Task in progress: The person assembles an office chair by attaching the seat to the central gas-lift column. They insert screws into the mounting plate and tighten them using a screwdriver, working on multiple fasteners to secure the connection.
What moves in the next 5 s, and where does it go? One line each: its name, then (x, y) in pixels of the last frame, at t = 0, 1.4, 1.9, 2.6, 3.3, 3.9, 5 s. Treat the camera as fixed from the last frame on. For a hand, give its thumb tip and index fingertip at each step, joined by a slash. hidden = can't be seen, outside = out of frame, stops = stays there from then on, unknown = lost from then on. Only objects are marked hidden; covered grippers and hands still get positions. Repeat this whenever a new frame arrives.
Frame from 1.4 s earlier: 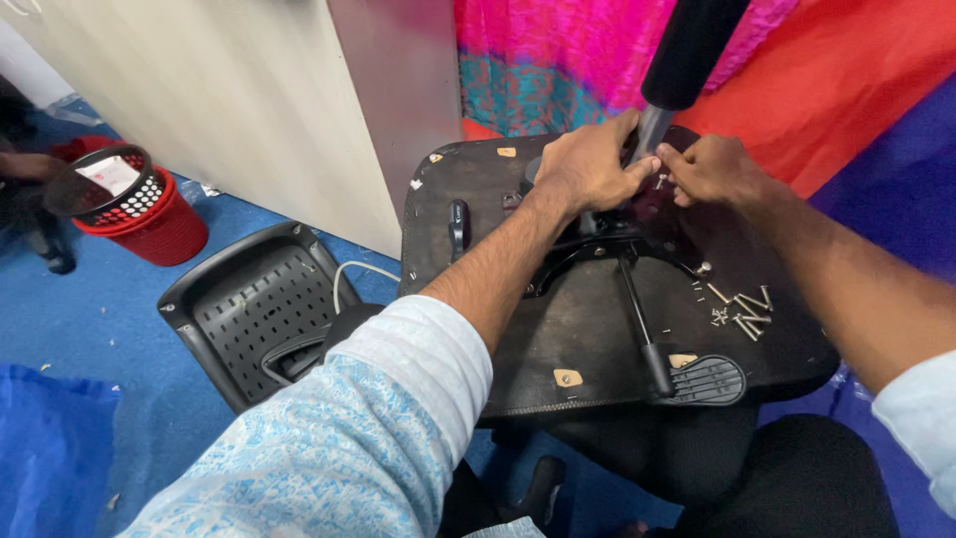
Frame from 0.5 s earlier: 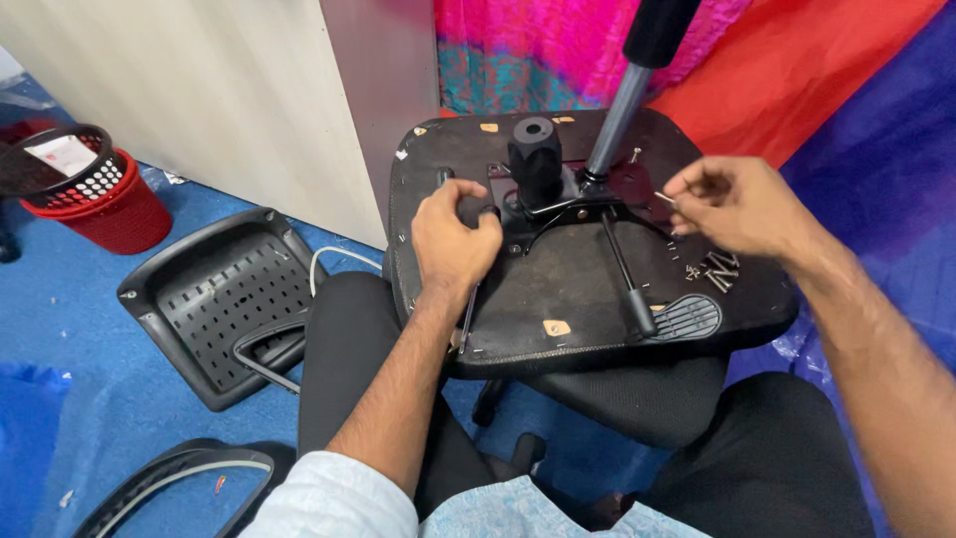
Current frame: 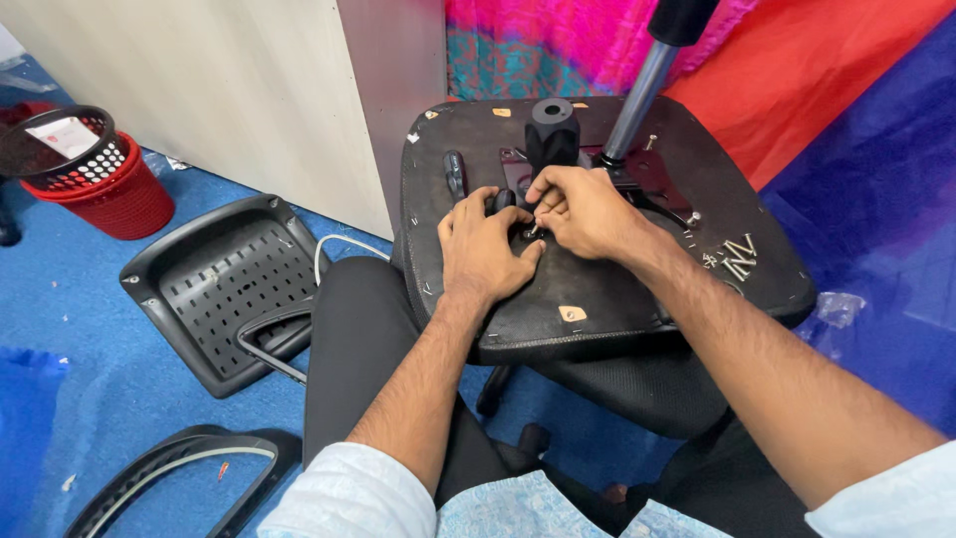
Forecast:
silver screw: (533, 230) hidden (540, 224) (536, 216) stops
left hand: (542, 251)/(526, 222) (537, 247)/(520, 213) (542, 222)/(531, 217) (538, 223)/(535, 218) (539, 224)/(534, 219) stops
right hand: (540, 216)/(536, 202) (528, 228)/(537, 220) (572, 234)/(563, 220) (557, 233)/(560, 223) (558, 230)/(564, 223) stops

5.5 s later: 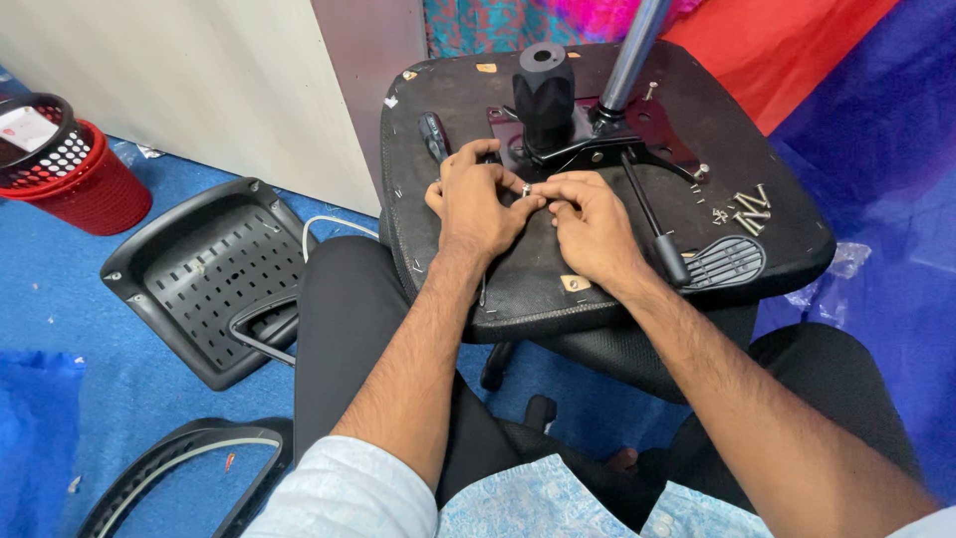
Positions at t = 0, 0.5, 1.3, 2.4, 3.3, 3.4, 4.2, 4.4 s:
left hand: (533, 206)/(520, 196) (535, 202)/(521, 192) (533, 202)/(516, 177) (534, 199)/(516, 187) (534, 193)/(516, 174) (522, 205)/(527, 187) (524, 199)/(521, 186) (530, 197)/(517, 187)
right hand: (555, 200)/(533, 185) (571, 200)/(545, 186) (564, 203)/(558, 183) stops

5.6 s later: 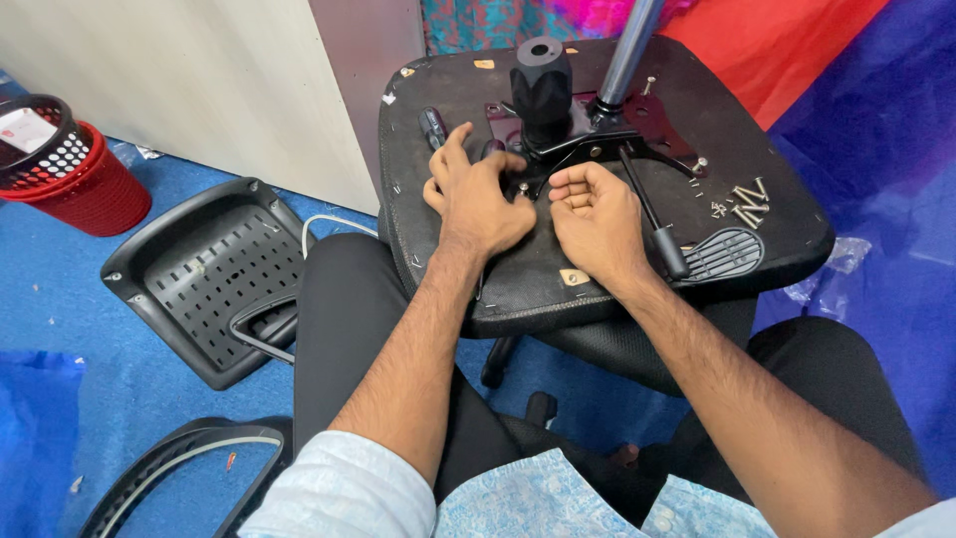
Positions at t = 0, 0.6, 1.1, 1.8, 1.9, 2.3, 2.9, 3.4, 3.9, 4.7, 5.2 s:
silver screw: (523, 187) (523, 186) (523, 187) (525, 185) (524, 187) (526, 185) (522, 188) (529, 186) (532, 186) (729, 192) (729, 192)
left hand: (520, 204)/(519, 172) (529, 193)/(510, 170) (522, 191)/(501, 151) (523, 192)/(513, 176) (515, 200)/(521, 178) (526, 196)/(519, 184) (517, 204)/(529, 186) (525, 194)/(522, 185) (527, 194)/(521, 187) (433, 187)/(377, 174) (430, 144)/(369, 154)
right hand: (560, 203)/(555, 185) (560, 203)/(555, 185) (562, 204)/(557, 184) (560, 202)/(556, 185) (559, 202)/(556, 185) (561, 201)/(557, 184) (560, 203)/(555, 185) (559, 202)/(556, 185) (559, 201)/(556, 188) (534, 234)/(609, 178) (585, 251)/(631, 182)

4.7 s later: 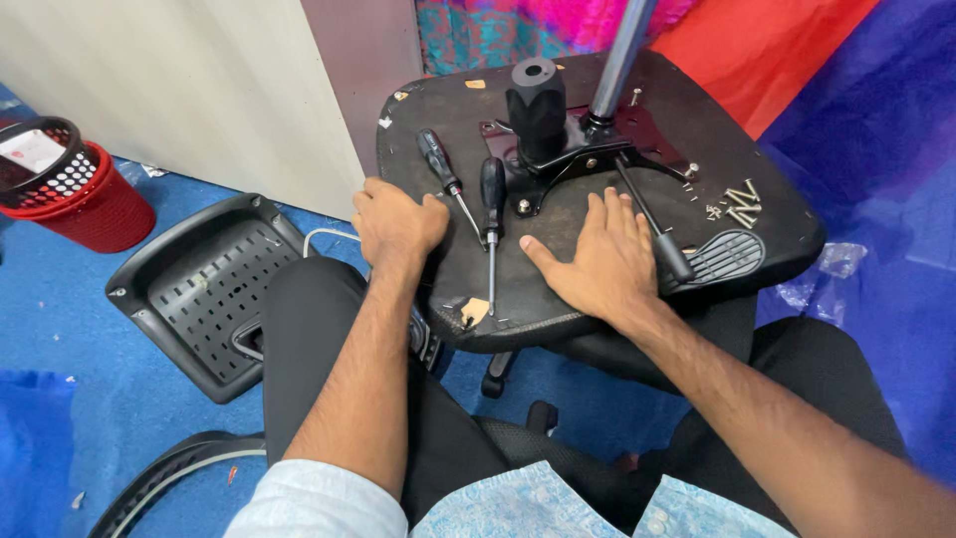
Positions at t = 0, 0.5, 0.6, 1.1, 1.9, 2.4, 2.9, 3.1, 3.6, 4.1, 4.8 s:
black office chair seat with mounting plate and gas-lift column: (590, 191) (602, 186) (605, 187) (609, 197) (622, 202) (646, 208) (637, 211) stops
left hand: (430, 201)/(376, 189) (427, 160)/(368, 170) (428, 161)/(370, 168) (428, 166)/(376, 165) (467, 210)/(444, 234) (518, 285)/(497, 302) (513, 202)/(465, 176) (551, 190)/(557, 177) (566, 230)/(572, 205) (567, 232)/(574, 209) (591, 230)/(571, 193)
right hand: (529, 248)/(603, 192) (581, 265)/(625, 196) (590, 269)/(632, 198) (654, 277)/(653, 194) (683, 197)/(675, 182) (707, 167)/(695, 172) (700, 162)/(692, 165) (682, 178)/(667, 174) (670, 192)/(658, 176) (673, 192)/(662, 178) (737, 94)/(745, 96)

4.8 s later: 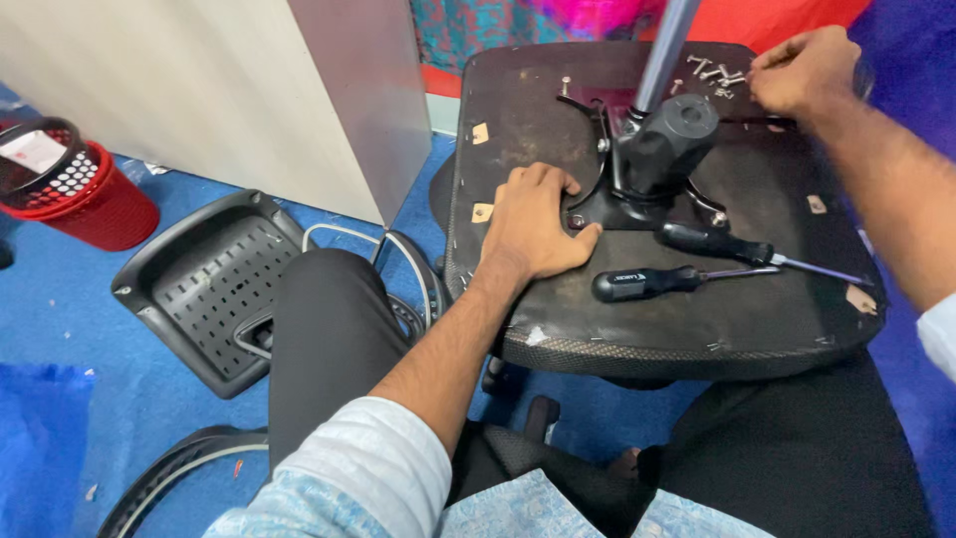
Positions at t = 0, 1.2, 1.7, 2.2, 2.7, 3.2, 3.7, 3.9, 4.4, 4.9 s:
long black-handled screwdriver: (754, 253) (754, 253) (754, 253) (754, 253) (754, 253) (754, 253) (754, 253) (754, 253) (754, 253) (722, 243)
silver screw: (738, 79) (661, 138) (575, 198) (574, 223) (570, 218) (569, 213) (581, 210) stops
left hand: (593, 229)/(571, 189) (594, 245)/(566, 206) (572, 238)/(564, 209) (572, 237)/(563, 211) (574, 233)/(562, 209) (573, 230)/(561, 205) (574, 237)/(562, 208) (573, 240)/(560, 209) (573, 242)/(561, 208) (582, 221)/(567, 217)
right hand: (753, 73)/(761, 75) (668, 144)/(640, 129) (591, 190)/(591, 179) (585, 211)/(578, 201) (576, 215)/(583, 205) (576, 213)/(588, 207) (577, 219)/(591, 213) (581, 218)/(581, 213) (589, 223)/(612, 208) (711, 249)/(724, 219)

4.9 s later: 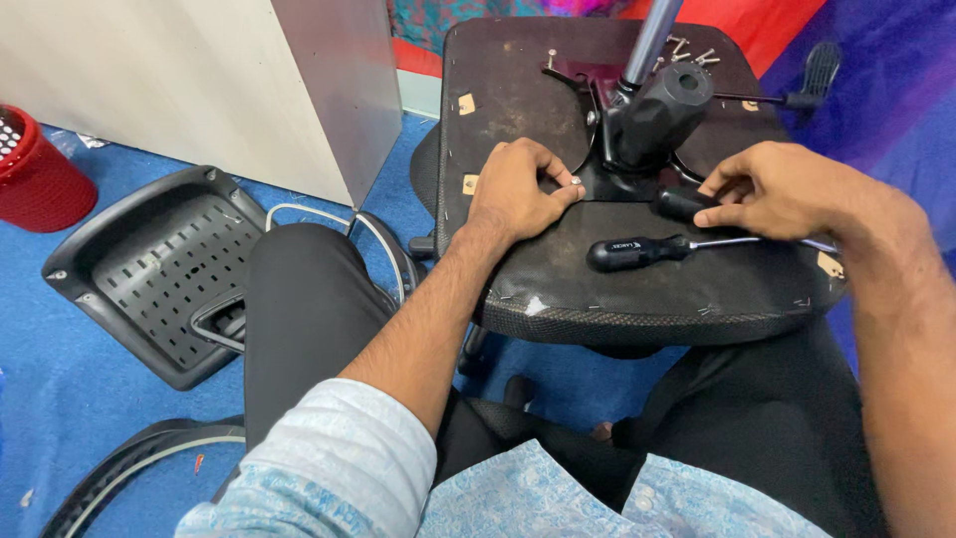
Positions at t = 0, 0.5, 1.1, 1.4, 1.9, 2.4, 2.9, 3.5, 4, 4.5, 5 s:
long black-handled screwdriver: (717, 215) (779, 77) (629, 91) (636, 88) (617, 85) outside hidden hidden hidden hidden hidden
silver screw: (577, 182) (578, 182) (577, 183) (575, 184) (576, 185) (585, 183) (576, 194) (578, 204) (572, 210) stops
left hand: (580, 193)/(565, 189) (584, 196)/(569, 183) (577, 192)/(574, 185) (585, 198)/(573, 178) (576, 193)/(573, 183) (596, 193)/(580, 179) (576, 200)/(575, 188) (582, 222)/(567, 192) (576, 222)/(567, 209) stops
right hand: (701, 224)/(713, 195) (776, 70)/outside (649, 66)/outside (621, 56)/outside (628, 19)/outside (609, 53)/(662, 11) (613, 104)/(646, 91) (631, 84)/outside (624, 80)/(617, 31) (637, 101)/(635, 90) (637, 90)/(617, 61)

